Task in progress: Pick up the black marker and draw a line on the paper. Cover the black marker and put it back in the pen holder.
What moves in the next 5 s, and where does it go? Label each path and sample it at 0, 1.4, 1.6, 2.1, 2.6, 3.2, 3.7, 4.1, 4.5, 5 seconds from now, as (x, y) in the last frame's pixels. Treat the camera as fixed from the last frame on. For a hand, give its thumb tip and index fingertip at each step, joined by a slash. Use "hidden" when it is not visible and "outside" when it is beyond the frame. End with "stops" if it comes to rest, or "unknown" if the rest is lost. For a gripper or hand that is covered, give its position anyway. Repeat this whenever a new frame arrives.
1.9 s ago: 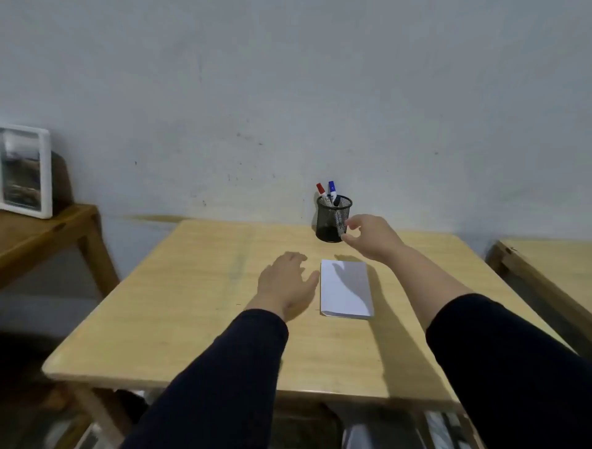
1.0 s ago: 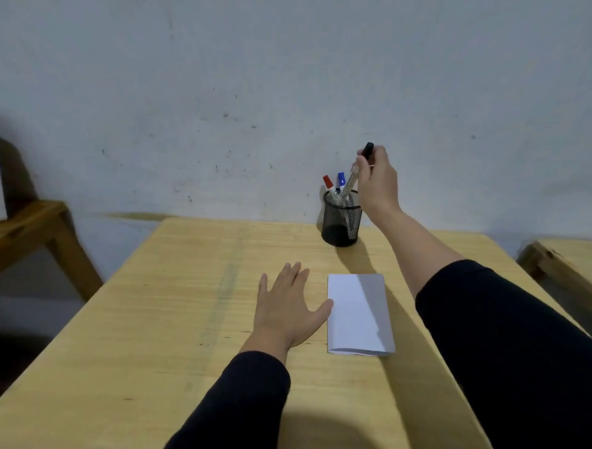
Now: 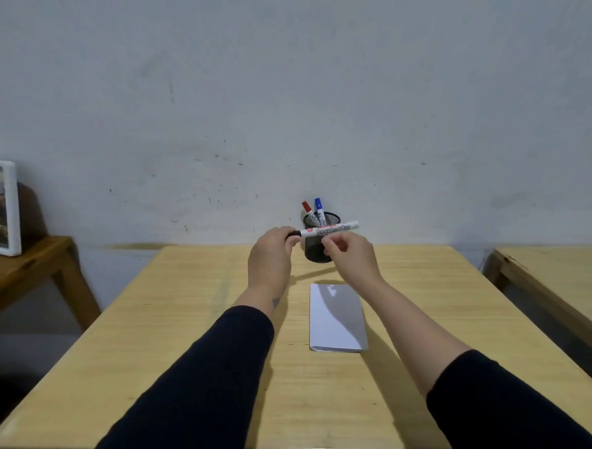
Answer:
black marker with white barrel: (327, 230) (349, 238) (351, 251) (339, 260) (332, 261) (345, 252) (349, 237) (349, 232) (350, 233) (321, 222)
black marker cap: (294, 234) (296, 281) (296, 284) (296, 285) (296, 285) (295, 280) (298, 251) (306, 241) (308, 241) (297, 227)
left hand: (294, 233)/(299, 233) (292, 285)/(296, 285) (299, 283)/(295, 273) (314, 298)/(284, 273) (315, 298)/(285, 273) (303, 276)/(299, 262) (300, 254)/(302, 248) (306, 242)/(311, 237) (310, 243)/(314, 240) (296, 227)/(301, 227)
right hand: (327, 239)/(323, 246) (338, 238)/(336, 244) (335, 245)/(337, 258) (319, 257)/(316, 271) (316, 265)/(317, 279) (320, 254)/(326, 254) (324, 241)/(330, 238) (321, 241)/(327, 231) (319, 243)/(324, 232) (316, 230)/(325, 208)

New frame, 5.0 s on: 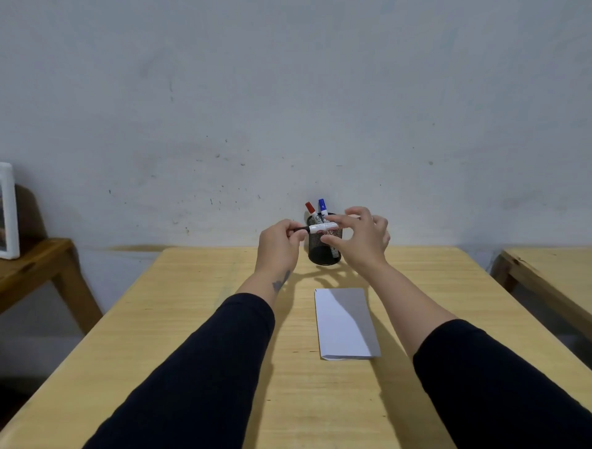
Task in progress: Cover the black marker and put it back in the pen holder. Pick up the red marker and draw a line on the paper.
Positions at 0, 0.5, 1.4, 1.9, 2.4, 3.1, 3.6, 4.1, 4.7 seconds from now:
black marker with white barrel: (327, 226) (332, 182) (328, 228) stops
black marker cap: (302, 230) (332, 167) hidden hidden (343, 207) stops
red marker with white barrel: (317, 219) (317, 219) (317, 219) (310, 203) (328, 239) (346, 257) (351, 251) (342, 267) (342, 267)
red marker cap: (310, 207) (310, 207) (310, 207) (308, 185) (303, 221) (311, 265) (304, 282) (299, 296) (299, 296)
left hand: (300, 230)/(305, 229) (301, 282)/(291, 267) (302, 279)/(292, 263) (302, 280)/(292, 264) (300, 229)/(302, 207) (314, 264)/(317, 265) (301, 289)/(292, 284) (321, 301)/(296, 276) (321, 301)/(296, 275)
right hand: (321, 233)/(330, 210) (331, 191)/(333, 187) (329, 208)/(331, 196) (312, 191)/(311, 188) (309, 225)/(312, 212) (324, 248)/(324, 265) (331, 248)/(327, 259) (318, 264)/(316, 268) (325, 270)/(327, 281)

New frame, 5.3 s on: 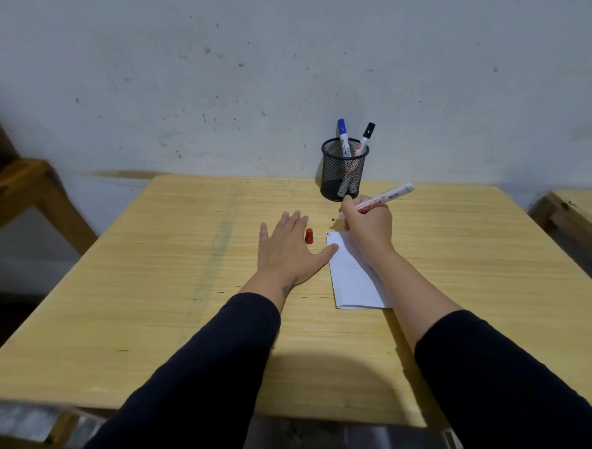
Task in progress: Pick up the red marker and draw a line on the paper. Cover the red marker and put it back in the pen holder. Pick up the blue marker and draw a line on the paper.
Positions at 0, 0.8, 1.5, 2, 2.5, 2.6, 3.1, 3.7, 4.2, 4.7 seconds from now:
red marker with white barrel: (376, 201) (388, 165) (386, 158) (333, 173) (354, 100) (346, 109) (331, 157) stops
red marker cap: (309, 236) (317, 173) (326, 162) (295, 164) (356, 58) (354, 71) (330, 125) stops
blue marker with white barrel: (347, 154) (347, 154) (347, 154) (347, 154) (347, 154) (347, 154) (346, 132) (345, 102) (369, 163) (353, 154)
blue marker cap: (341, 126) (341, 126) (341, 126) (341, 126) (341, 126) (341, 126) (341, 128) (346, 78) (335, 135) (319, 142)
left hand: (336, 243)/(305, 212) (316, 176)/(320, 168) (332, 166)/(334, 159) (301, 165)/(304, 163) (340, 167)/(306, 142) (352, 170)/(318, 148) (356, 168)/(335, 152) (358, 171)/(332, 151) (315, 129)/(329, 127) (320, 142)/(319, 137)
right hand: (346, 198)/(343, 210) (348, 166)/(349, 164) (340, 165)/(343, 155) (330, 179)/(334, 150) (349, 88)/(352, 80) (345, 97)/(347, 89) (339, 135)/(339, 139) (346, 91)/(347, 80) (345, 145)/(349, 116) (360, 152)/(347, 174)

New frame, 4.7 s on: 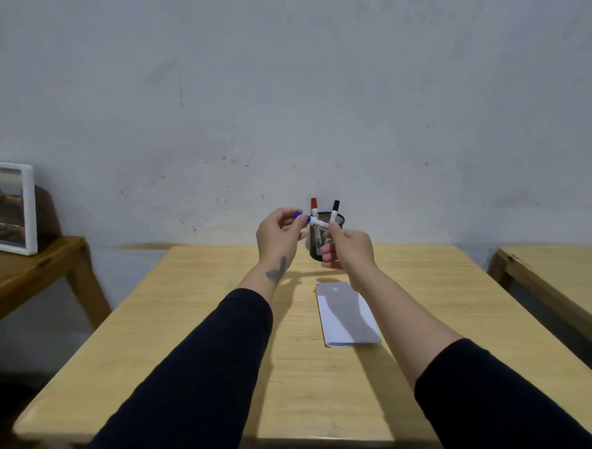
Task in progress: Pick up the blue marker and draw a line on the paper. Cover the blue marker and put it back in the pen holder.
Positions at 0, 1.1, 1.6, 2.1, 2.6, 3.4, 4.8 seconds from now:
blue marker with white barrel: (323, 224) (353, 249) (342, 260) (341, 262) (351, 254) (350, 204) (330, 201)
blue marker cap: (302, 217) (305, 286) (306, 287) (306, 287) (306, 287) (300, 209) (320, 188)
left hand: (303, 217)/(302, 213) (309, 285)/(306, 278) (320, 293)/(295, 270) (319, 293)/(295, 270) (320, 289)/(303, 264) (297, 211)/(298, 204) (311, 215)/(291, 195)
right hand: (331, 222)/(324, 238) (335, 253)/(339, 255) (323, 259)/(322, 272) (325, 265)/(324, 274) (325, 253)/(331, 257) (326, 207)/(325, 207) (328, 201)/(328, 201)

